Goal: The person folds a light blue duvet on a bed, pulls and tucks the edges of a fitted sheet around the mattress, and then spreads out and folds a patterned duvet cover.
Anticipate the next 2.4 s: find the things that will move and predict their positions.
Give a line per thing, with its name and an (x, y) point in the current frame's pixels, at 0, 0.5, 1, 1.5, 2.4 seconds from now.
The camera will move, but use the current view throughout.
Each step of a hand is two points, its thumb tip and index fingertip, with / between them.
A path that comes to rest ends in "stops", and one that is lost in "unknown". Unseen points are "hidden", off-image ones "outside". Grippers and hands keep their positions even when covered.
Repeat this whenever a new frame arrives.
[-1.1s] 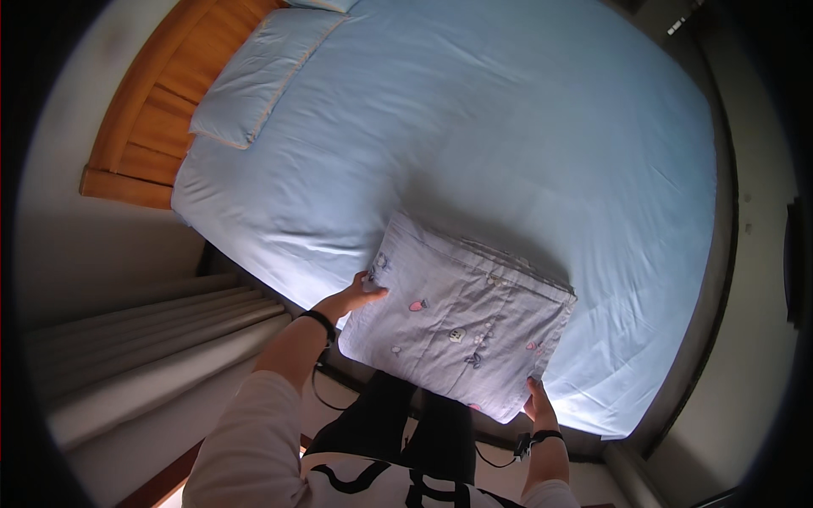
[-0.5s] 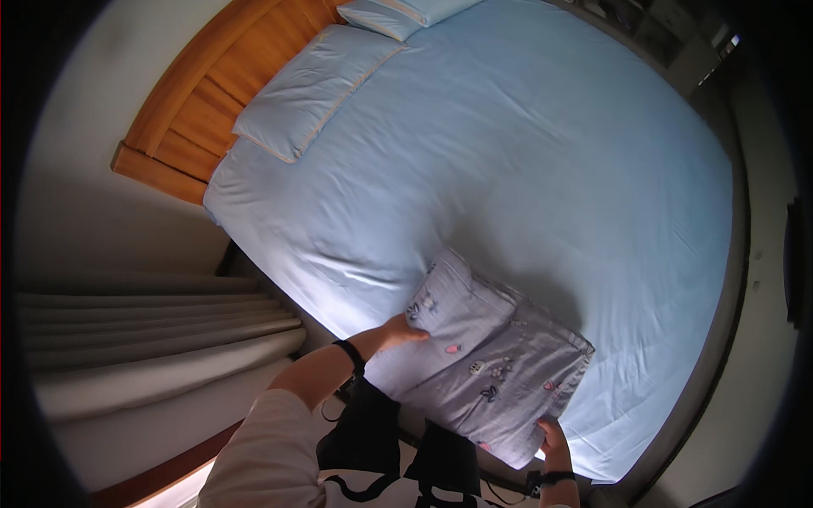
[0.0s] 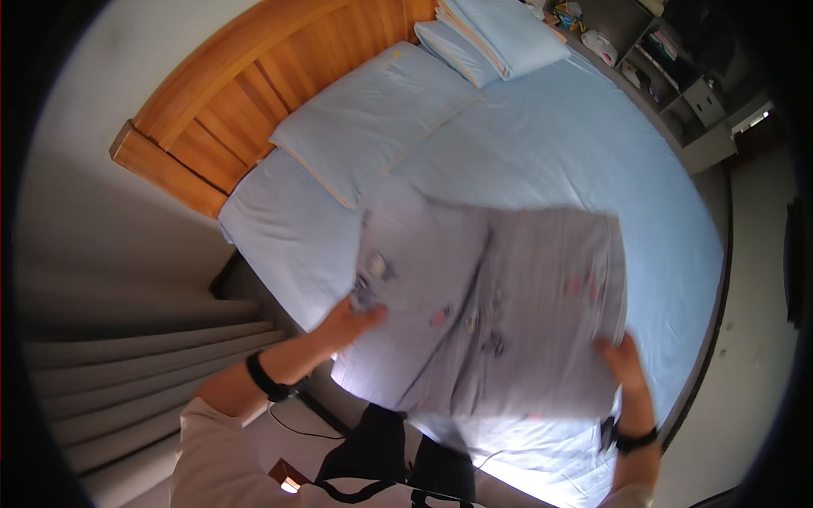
folded lavender patterned duvet cover: (485, 309) (373, 102) stops
left hand: (383, 310)/(378, 294) (319, 237)/(319, 231) (365, 345)/(360, 341) (392, 449)/(392, 445) outside
right hand: (597, 341)/(596, 324) (460, 151)/(468, 131) (455, 373)/(456, 368) (520, 422)/(523, 421) (488, 495)/(492, 493)

